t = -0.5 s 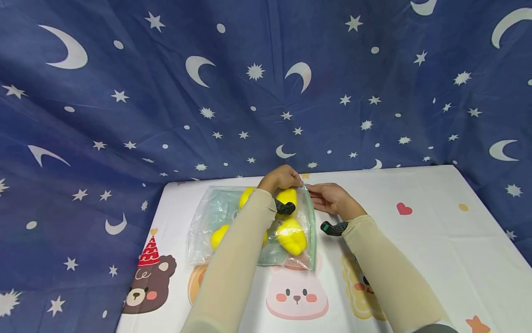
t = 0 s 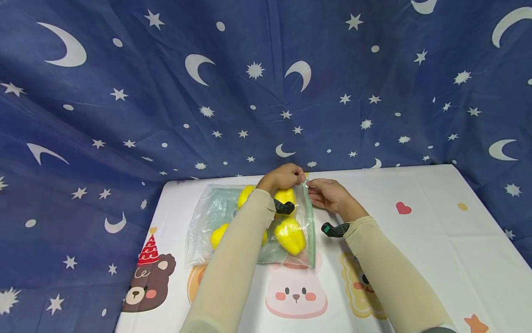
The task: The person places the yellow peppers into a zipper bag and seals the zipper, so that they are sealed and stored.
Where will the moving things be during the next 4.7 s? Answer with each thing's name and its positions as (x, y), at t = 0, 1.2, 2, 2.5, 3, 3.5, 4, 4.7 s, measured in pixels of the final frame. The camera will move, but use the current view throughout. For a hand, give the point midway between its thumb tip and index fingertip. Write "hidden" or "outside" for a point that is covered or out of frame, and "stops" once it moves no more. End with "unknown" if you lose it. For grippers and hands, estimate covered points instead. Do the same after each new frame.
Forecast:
right hand: (306, 183) (303, 190) (304, 200) (304, 209) (304, 216) (303, 216) (305, 221) (307, 233)

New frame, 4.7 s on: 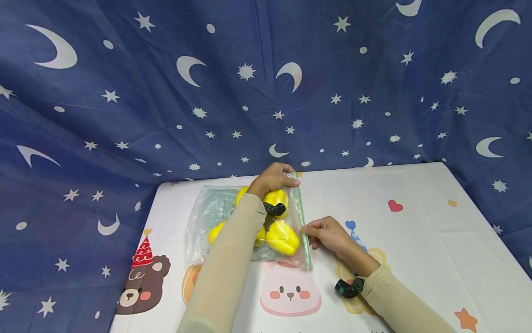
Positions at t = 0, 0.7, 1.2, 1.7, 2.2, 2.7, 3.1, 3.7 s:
clear zipper bag with yellow peppers: (249, 223) (249, 222) (248, 222) (248, 222) (248, 222) (248, 222) (257, 220) (275, 222)
left hand: (297, 181) (296, 179) (294, 176) (294, 176) (294, 176) (294, 174) (291, 176) (271, 194)
right hand: (301, 232) (304, 251) (306, 263) (306, 263) (302, 237) (298, 214) (306, 214) (325, 218)

